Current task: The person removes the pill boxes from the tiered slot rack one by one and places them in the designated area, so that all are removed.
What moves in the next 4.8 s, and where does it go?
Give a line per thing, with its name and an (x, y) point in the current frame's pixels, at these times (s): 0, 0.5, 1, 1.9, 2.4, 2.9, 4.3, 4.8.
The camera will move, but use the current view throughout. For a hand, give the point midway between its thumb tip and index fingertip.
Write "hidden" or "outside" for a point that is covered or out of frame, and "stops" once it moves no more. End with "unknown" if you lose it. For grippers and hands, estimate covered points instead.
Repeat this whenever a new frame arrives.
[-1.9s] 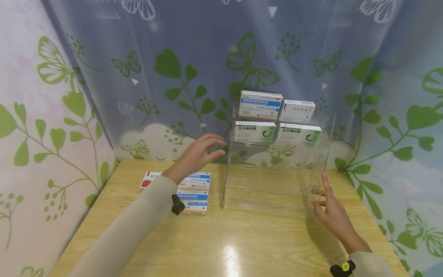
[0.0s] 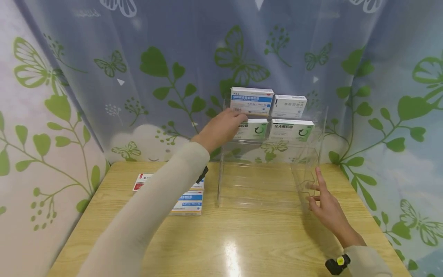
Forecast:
green and white pill box: (247, 129) (248, 112) (204, 125) (139, 189) (136, 221) (140, 225) stops
left hand: (242, 125) (238, 108) (196, 120) (138, 178) (139, 207) (140, 208) (133, 220) (138, 202)

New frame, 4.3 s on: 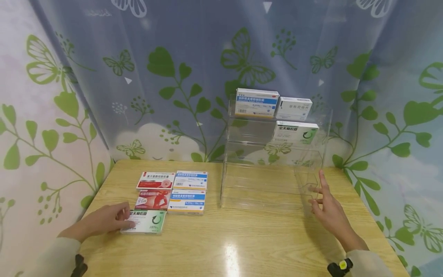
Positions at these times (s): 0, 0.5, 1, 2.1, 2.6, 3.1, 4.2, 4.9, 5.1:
green and white pill box: (296, 132) (296, 132) (296, 132) (296, 132) (296, 132) (298, 132) (217, 155) (186, 220) (185, 226)
left hand: (137, 217) (141, 200) (174, 164) (273, 126) (280, 130) (279, 132) (202, 146) (176, 204) (175, 210)

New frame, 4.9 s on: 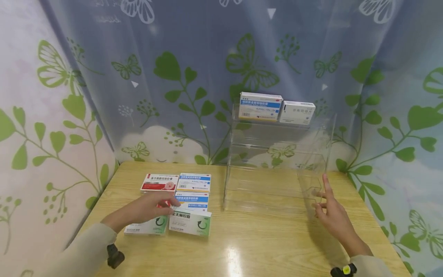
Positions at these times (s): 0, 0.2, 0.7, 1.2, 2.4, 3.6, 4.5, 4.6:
left hand: (180, 205) (179, 212) (179, 215) (180, 223) (194, 168) (241, 105) (245, 100) (243, 96)

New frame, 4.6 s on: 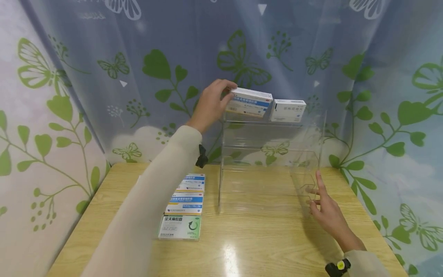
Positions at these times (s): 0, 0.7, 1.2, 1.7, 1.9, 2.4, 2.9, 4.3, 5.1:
blue and white pill box: (248, 102) (210, 94) (160, 141) (132, 203) (126, 222) (127, 255) (129, 256) stops
left hand: (236, 94) (191, 88) (145, 132) (119, 187) (114, 204) (118, 235) (119, 239) (175, 150) (256, 108)

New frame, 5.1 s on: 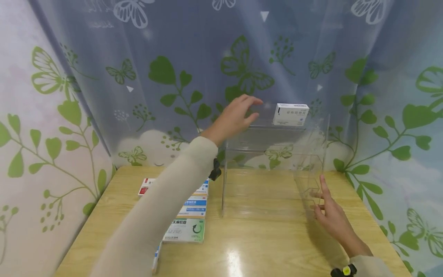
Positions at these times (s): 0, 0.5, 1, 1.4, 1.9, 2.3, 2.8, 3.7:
small white pill box: (291, 115) (291, 115) (291, 115) (290, 114) (285, 101) (251, 124) (191, 205) (175, 253)
left hand: (259, 111) (275, 112) (281, 113) (279, 114) (273, 102) (238, 120) (182, 194) (170, 237)

